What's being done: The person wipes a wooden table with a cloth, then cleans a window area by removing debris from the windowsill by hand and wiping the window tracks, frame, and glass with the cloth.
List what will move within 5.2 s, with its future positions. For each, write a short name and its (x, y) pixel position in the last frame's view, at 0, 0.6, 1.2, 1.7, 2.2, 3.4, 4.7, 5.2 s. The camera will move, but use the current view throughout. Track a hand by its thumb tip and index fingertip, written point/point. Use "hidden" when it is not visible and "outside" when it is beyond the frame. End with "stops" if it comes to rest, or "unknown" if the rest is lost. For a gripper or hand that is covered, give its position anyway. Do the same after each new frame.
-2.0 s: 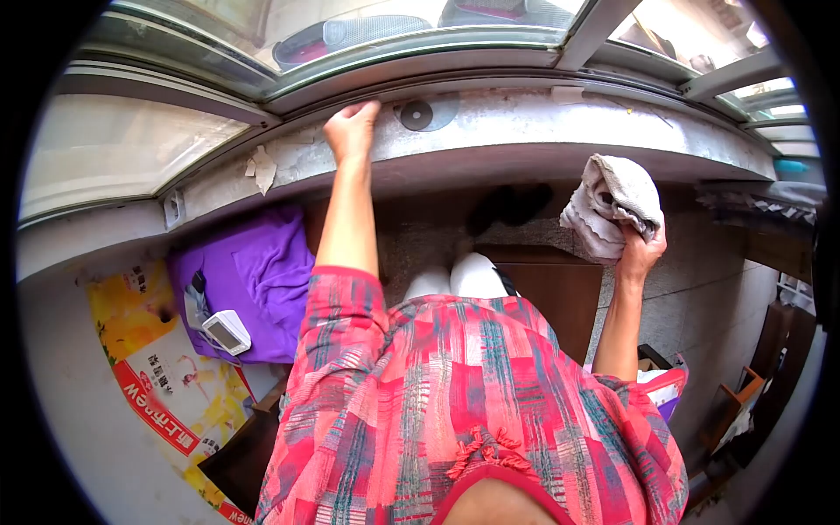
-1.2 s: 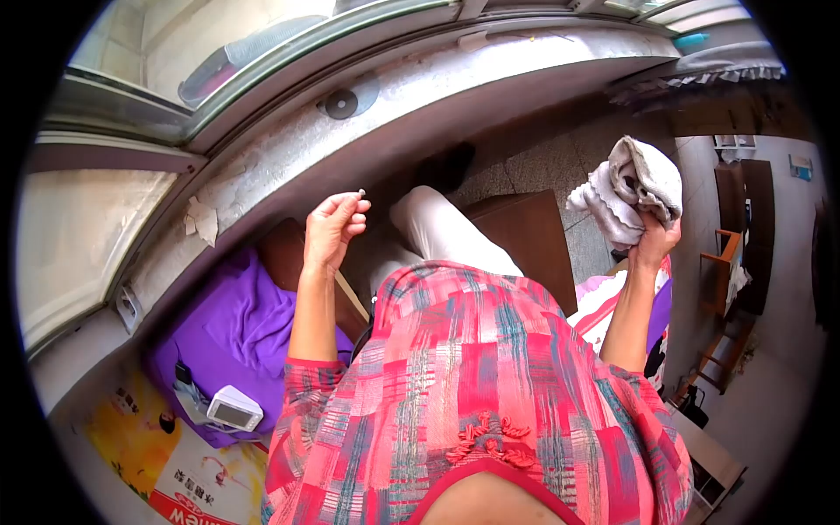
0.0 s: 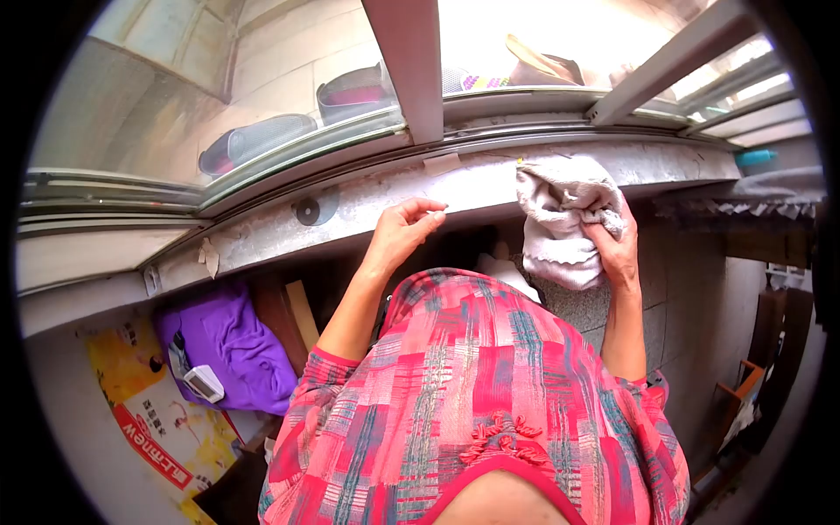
light grey cleaning cloth: (567, 217) (564, 248) (661, 212) (698, 255) (702, 240) (722, 224) (698, 197) (708, 190)
left hand: (441, 217)/(443, 210) (463, 150)/(453, 143) (474, 126)/(457, 134) (478, 126)/(465, 136) (573, 118)/(567, 112) (587, 114)/(579, 113) (559, 114)/(549, 109) (554, 115)/(545, 118)
right hand: (581, 221)/(587, 189) (583, 252)/(588, 226) (671, 221)/(675, 200) (704, 262)/(710, 252) (712, 249)/(719, 237) (729, 231)/(732, 220) (710, 203)/(715, 184) (718, 196)/(722, 176)

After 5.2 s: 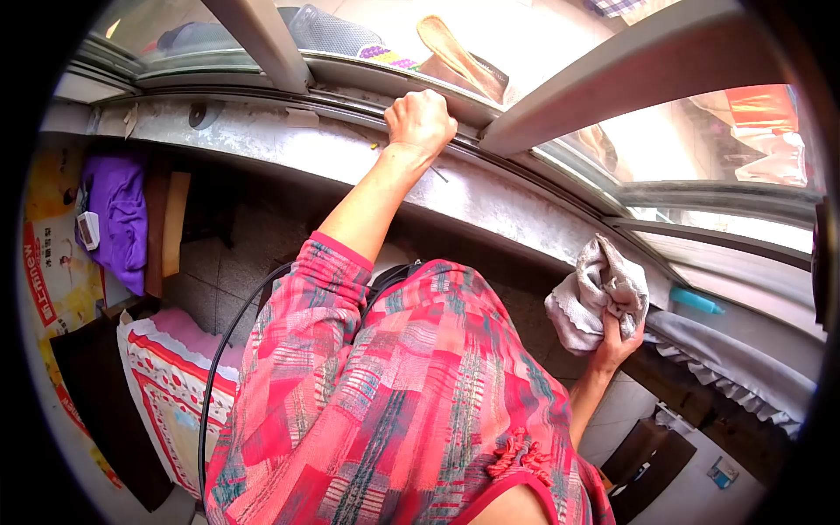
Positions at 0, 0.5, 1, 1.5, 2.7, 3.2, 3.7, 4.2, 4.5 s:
light grey cleaning cloth: (597, 294) (588, 293) (587, 306) hidden (574, 303) (569, 301) (577, 305) (589, 294) (594, 297)
left hand: (440, 116)/(431, 116) (442, 133)/(441, 128) (460, 141)/(473, 139) (464, 143)/(473, 141) (440, 124)/(447, 126) (455, 136)/(454, 132) (454, 126)/(450, 122) (215, 112)/(216, 108) (215, 146)/(208, 141)
right hand: (606, 307)/(626, 290) (599, 306)/(618, 289) (598, 320)/(617, 304) unknown

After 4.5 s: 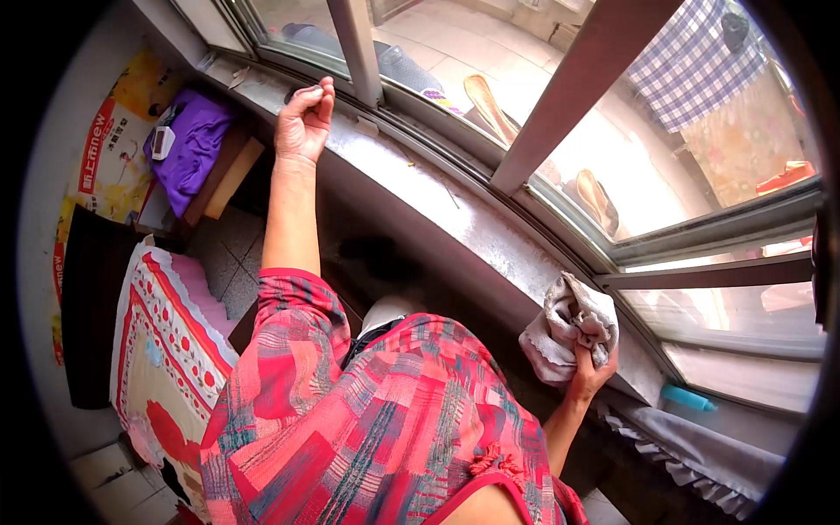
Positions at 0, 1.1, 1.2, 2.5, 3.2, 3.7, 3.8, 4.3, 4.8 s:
light grey cleaning cloth: (568, 328) (498, 240) (470, 198) (467, 160) (554, 208) (415, 162) (374, 151) (269, 86) (305, 103)
left hand: (315, 95)/(313, 89) (392, 185)/(397, 194) (373, 197)/(379, 206) (298, 239)/(307, 243) (304, 263)/(314, 266) (303, 219)/(311, 222) (296, 209)/(304, 211) (258, 221)/(263, 223) (250, 219)/(256, 220)
right hand: (579, 339)/(599, 319) (513, 266)/(530, 238) (489, 227)/(501, 193) (454, 190)/(457, 163) (567, 207)/(577, 181) (434, 152)/(433, 119) (384, 147)/(388, 117) (276, 90)/(264, 86) (312, 107)/(310, 97)

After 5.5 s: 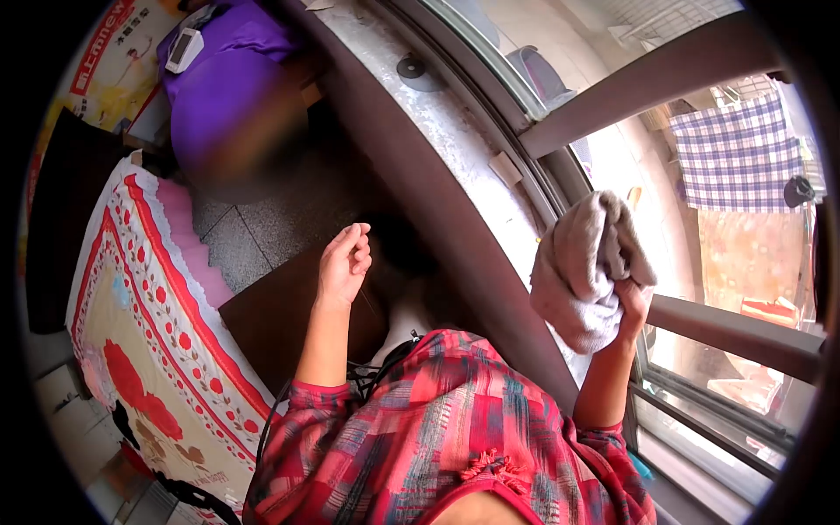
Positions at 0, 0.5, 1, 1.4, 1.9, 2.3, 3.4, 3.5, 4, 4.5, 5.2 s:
light grey cleaning cloth: (589, 268) (588, 320) (587, 335) (584, 316) (558, 194) (600, 251) (611, 354) stops
left hand: (353, 224)/(365, 226) (462, 128)/(460, 135) (498, 171)/(496, 173) (512, 228)/(510, 229) (472, 220)/(473, 221) (523, 203)/(520, 199) (567, 181)/(559, 186) (558, 178)/(549, 181) (562, 183)/(555, 176) (545, 170)/(534, 160) (557, 188)/(548, 183)
right hand: (615, 281)/(620, 237) (605, 330)/(612, 300) (598, 340)/(610, 323) (592, 321)/(606, 299) (549, 211)/(548, 193) (607, 258)/(621, 250) (616, 362)/(630, 339) stops

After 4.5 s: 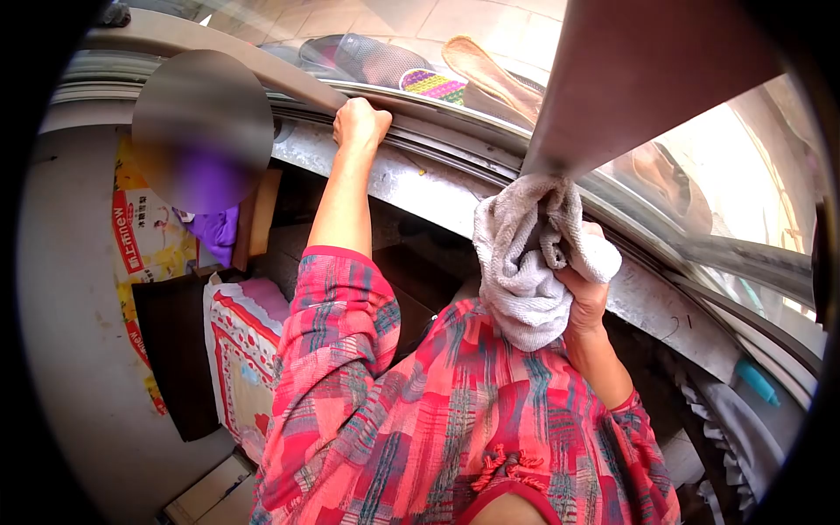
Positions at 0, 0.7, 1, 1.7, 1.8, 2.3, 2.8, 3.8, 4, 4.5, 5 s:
light grey cleaning cloth: (535, 259) (533, 261) (549, 261) (556, 264) (534, 263) (365, 139) (396, 186) (374, 206) (370, 210) (372, 213) (395, 235)
small bits of debris: hidden hidden hidden (352, 119) (327, 153) hidden hidden hidden hidden hidden hidden
left hand: (376, 115)/(366, 115) (375, 125)/(375, 126) (387, 132)/(369, 125) (353, 121)/(349, 128) (324, 155)/(327, 154) (341, 224)/(342, 216) (317, 183)/(362, 173) (339, 218)/(355, 208) (337, 223)/(352, 216) (341, 228)/(355, 219) (354, 255)/(367, 246)
right hand: (551, 268)/(566, 222) (546, 270)/(561, 230) (566, 267)/(576, 224) (565, 276)/(584, 232) (548, 276)/(565, 231) (381, 140)/(378, 103) (408, 127)/(385, 132) (400, 157)/(375, 125) (393, 160)/(365, 125) (378, 165)/(384, 134) (415, 176)/(428, 155)

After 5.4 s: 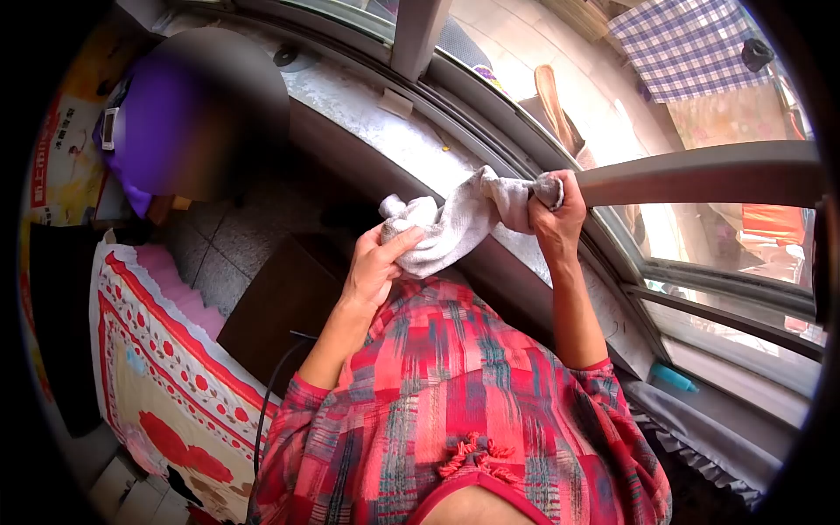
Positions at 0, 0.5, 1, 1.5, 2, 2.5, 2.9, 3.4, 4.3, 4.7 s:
light grey cleaning cloth: (462, 218) (472, 243) (465, 229) (479, 195) (493, 168) (471, 178) (461, 160) (461, 172) (408, 149) (380, 145)
left hand: (415, 232)/(418, 226) (422, 227)/(428, 219) (402, 212)/(404, 207) (443, 214)/(444, 208) (434, 200)/(437, 197) (427, 200)/(431, 195) (434, 182)/(438, 172) (429, 196)/(430, 186) (402, 197)/(401, 187) (370, 176)/(374, 177)
right hand: (537, 191)/(544, 185) (547, 233)/(549, 215) (534, 250)/(541, 218) (525, 177)/(525, 159) (538, 163)/(543, 146) (534, 190)/(526, 160) (509, 162)/(505, 132) (516, 172)/(512, 153) (433, 120)/(433, 111) (403, 104)/(399, 93)

